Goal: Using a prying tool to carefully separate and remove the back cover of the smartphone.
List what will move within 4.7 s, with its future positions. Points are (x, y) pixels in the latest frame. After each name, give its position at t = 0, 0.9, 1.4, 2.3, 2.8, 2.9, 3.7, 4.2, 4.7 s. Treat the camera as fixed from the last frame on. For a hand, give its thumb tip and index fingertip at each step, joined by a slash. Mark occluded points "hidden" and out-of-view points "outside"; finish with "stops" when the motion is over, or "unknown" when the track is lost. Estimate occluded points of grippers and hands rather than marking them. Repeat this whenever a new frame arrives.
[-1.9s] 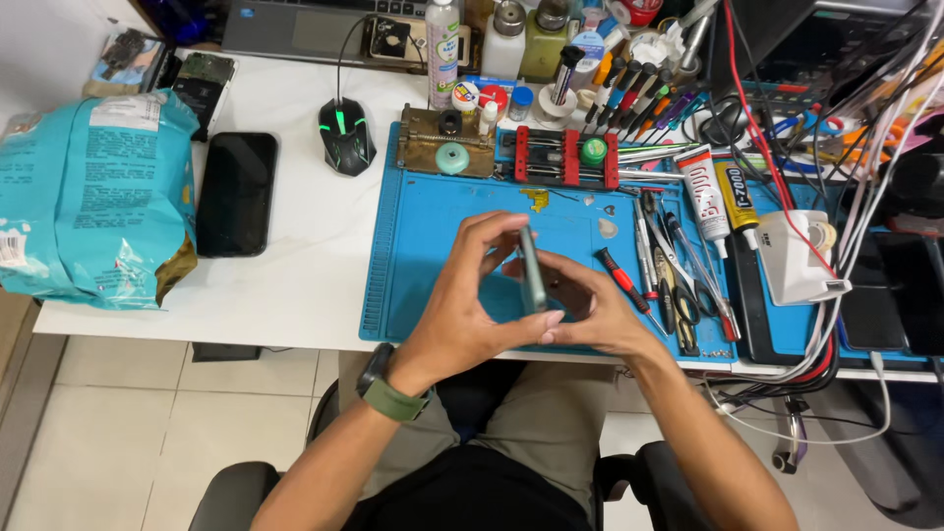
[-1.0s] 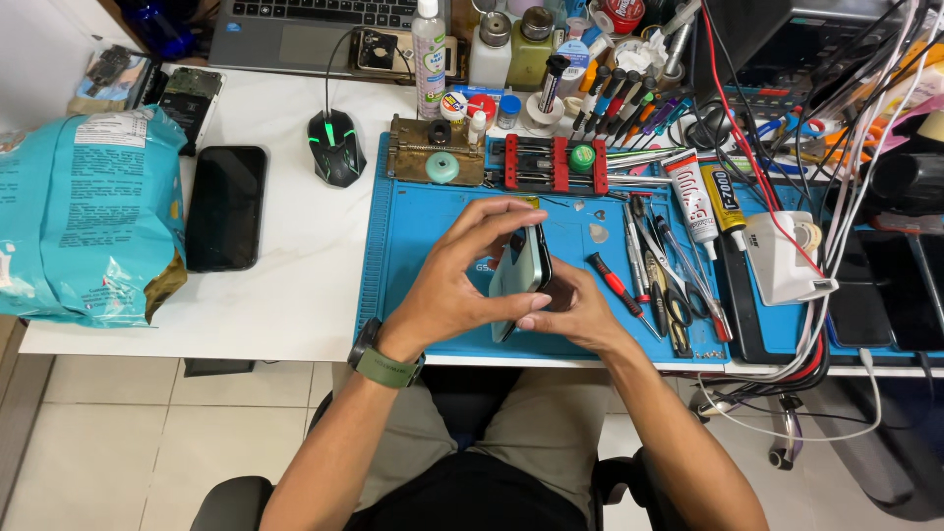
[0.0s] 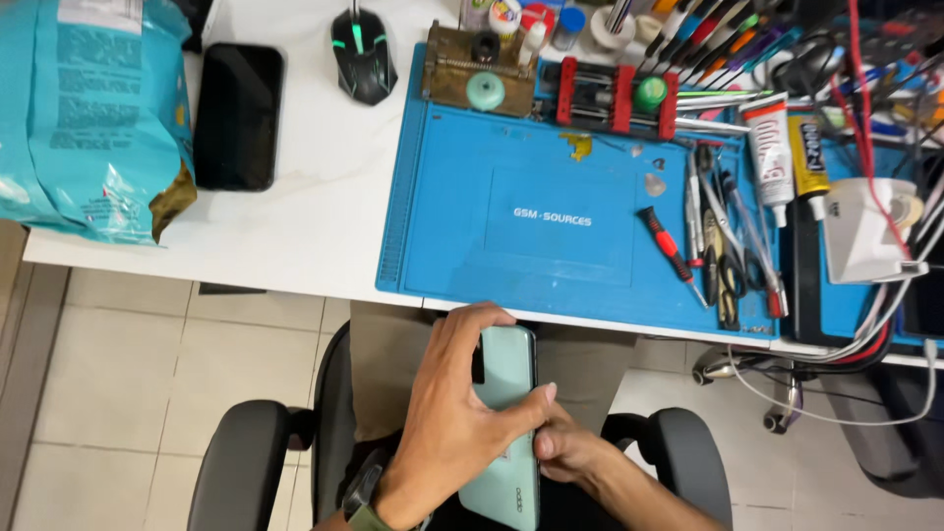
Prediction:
mint green Oppo smartphone: (501, 425) (476, 438) (474, 439) (476, 441) (475, 438) (475, 436) (471, 434) (470, 434) (461, 431)
left hand: (545, 389)/(513, 327) (523, 426)/(472, 350) (525, 433)/(469, 358) (526, 446)/(474, 361) (525, 444)/(470, 355) (525, 442)/(469, 356) (521, 442)/(468, 354) (514, 448)/(461, 351) (497, 451)/(439, 348)
right hand: (539, 446)/(483, 423) (502, 350)/(498, 351) (510, 374)/(501, 354) (520, 368)/(508, 368) (509, 356)/(503, 367) (510, 359)/(500, 365) (505, 358)/(495, 357) (502, 357)/(497, 368) (486, 376)/(479, 377)

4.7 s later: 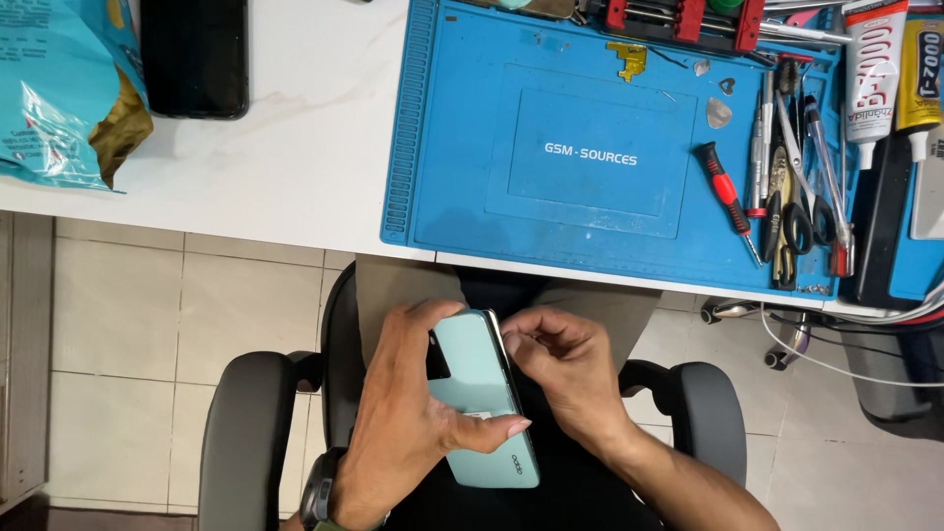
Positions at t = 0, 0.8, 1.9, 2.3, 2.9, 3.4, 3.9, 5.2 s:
mint green Oppo smartphone: (481, 398) (479, 395) (477, 393) (478, 395) (466, 393) (460, 395) (457, 392) (454, 384)
left hand: (522, 427)/(456, 309) (521, 427)/(455, 308) (516, 421)/(446, 306) (519, 427)/(450, 308) (496, 412)/(421, 306) (478, 337)/(423, 314) (465, 334)/(418, 313) (451, 317)/(415, 303)
right hand: (507, 336)/(499, 338) (502, 319)/(495, 322) (511, 353)/(501, 353) (499, 321)/(495, 329) (509, 382)/(501, 383) (482, 339)/(478, 346) (518, 407)/(505, 406) (521, 397)/(503, 390)

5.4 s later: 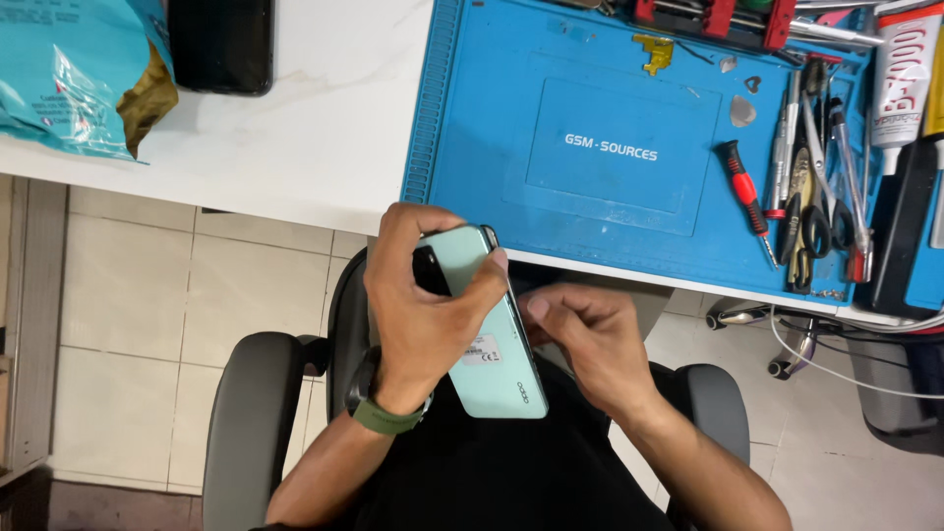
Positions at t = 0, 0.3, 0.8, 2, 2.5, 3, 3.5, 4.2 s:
mint green Oppo smartphone: (479, 322) (509, 235) (513, 166) (482, 156) (479, 151) (514, 162) (540, 202) (520, 265)
left hand: (489, 252)/(459, 236) (542, 168)/(512, 142) (548, 77)/(520, 50) (498, 55)/(462, 30) (478, 41)/(441, 24) (485, 49)/(444, 42) (510, 230)/(608, 215) (528, 262)/(573, 242)
right hand: (534, 301)/(518, 307) (562, 193)/(547, 199) (568, 217)/(559, 216) (563, 233)/(550, 228) (574, 246)/(564, 222) (646, 228)/(512, 191) (629, 234)/(564, 272) (632, 286)/(612, 301)

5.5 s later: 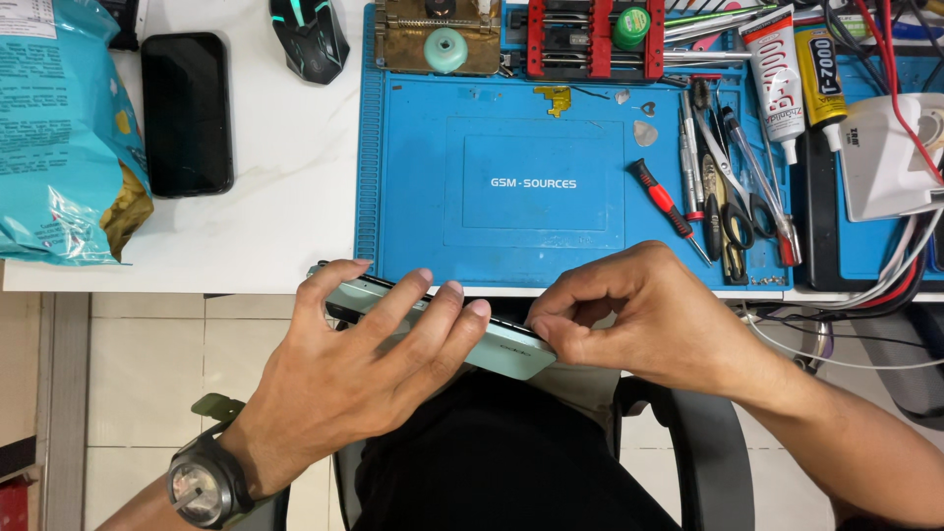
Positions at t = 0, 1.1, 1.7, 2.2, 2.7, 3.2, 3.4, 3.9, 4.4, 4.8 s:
mint green Oppo smartphone: (435, 322) (444, 319) (446, 315) (449, 317) (449, 315) (450, 321) (449, 315) (444, 253) (447, 227) (447, 243)
left hand: (455, 332)/(476, 305) (446, 314)/(466, 280) (459, 308)/(470, 283) (463, 312)/(471, 287) (463, 309)/(471, 287) (458, 311)/(471, 290) (457, 312)/(471, 287) (452, 254)/(464, 224) (457, 229)/(469, 208) (466, 257)/(479, 224)
right hand: (544, 328)/(538, 347) (551, 299)/(535, 295) (551, 302)/(537, 289) (553, 308)/(540, 295) (552, 311)/(537, 297) (549, 312)/(540, 299) (549, 298)/(537, 294) (549, 234)/(532, 228) (549, 212)/(543, 214) (556, 231)/(560, 239)

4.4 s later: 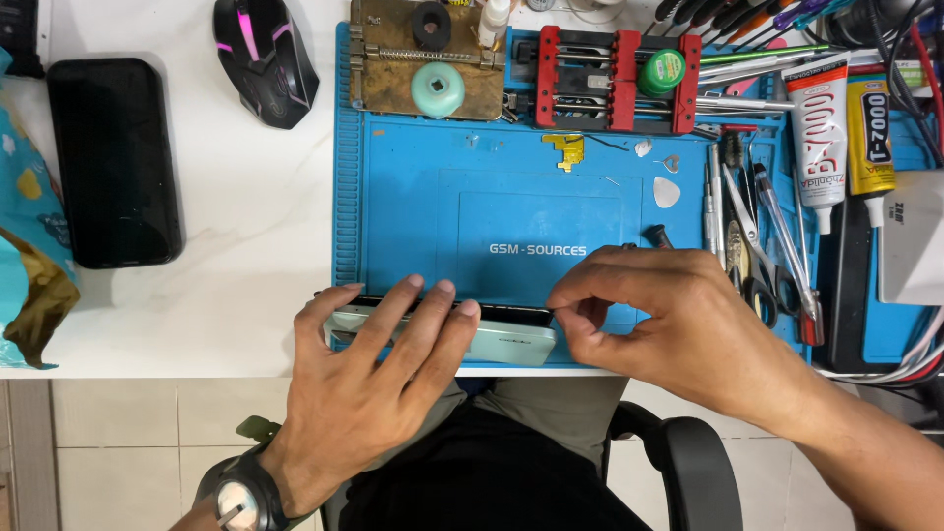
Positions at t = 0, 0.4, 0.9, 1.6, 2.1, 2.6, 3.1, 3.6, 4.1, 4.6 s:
mint green Oppo smartphone: (443, 329) (443, 349) (455, 383) (474, 404) (468, 398) (384, 424) (462, 392) (459, 440) (466, 451) (464, 452)
left hand: (454, 327)/(469, 307) (465, 366)/(482, 331) (472, 381)/(489, 359) (474, 390)/(499, 365) (460, 393)/(488, 362) outside/(446, 390) (460, 434)/(445, 367) (450, 421)/(474, 397) (454, 430)/(480, 411) (458, 434)/(476, 413)
right hand: (563, 313)/(556, 317) (571, 334)/(577, 352) (590, 364)/(593, 380) (613, 388)/(610, 395) (646, 378)/(637, 374) (653, 449)/(655, 456) (525, 477)/(512, 481) (608, 419)/(580, 400) (601, 430)/(584, 413) (602, 429)/(578, 416)

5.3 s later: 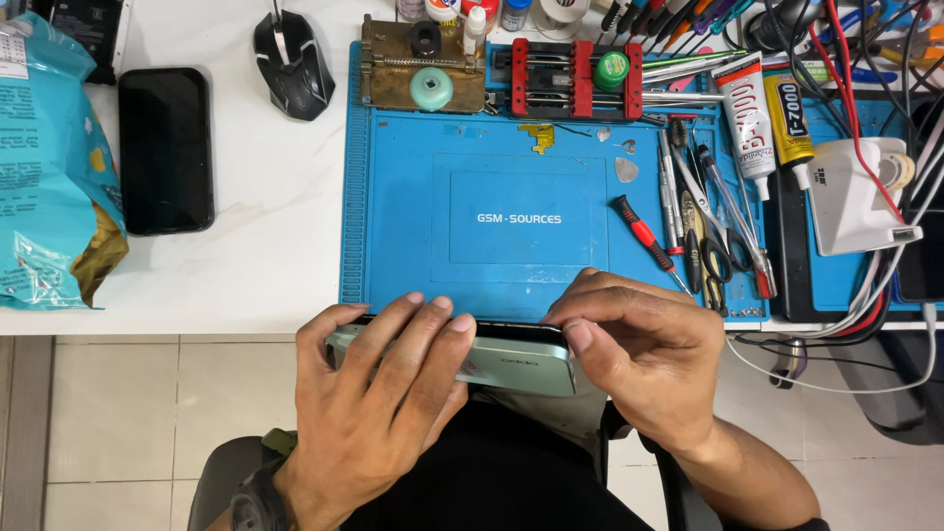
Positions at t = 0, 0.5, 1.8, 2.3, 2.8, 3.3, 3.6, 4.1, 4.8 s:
left hand: (457, 353)/(463, 324) (451, 351)/(460, 321) (449, 352)/(460, 323) (450, 356)/(458, 324) (457, 362)/(448, 319) (454, 363)/(446, 320) (445, 357)/(436, 316) (442, 357)/(430, 311) (445, 358)/(418, 305)
right hand: (567, 324)/(550, 321) (575, 324)/(550, 311) (550, 322)/(538, 314) (550, 325)/(534, 314) (551, 336)/(532, 307) (545, 320)/(524, 308) (550, 327)/(528, 301) (544, 321)/(524, 299) (553, 333)/(529, 293)

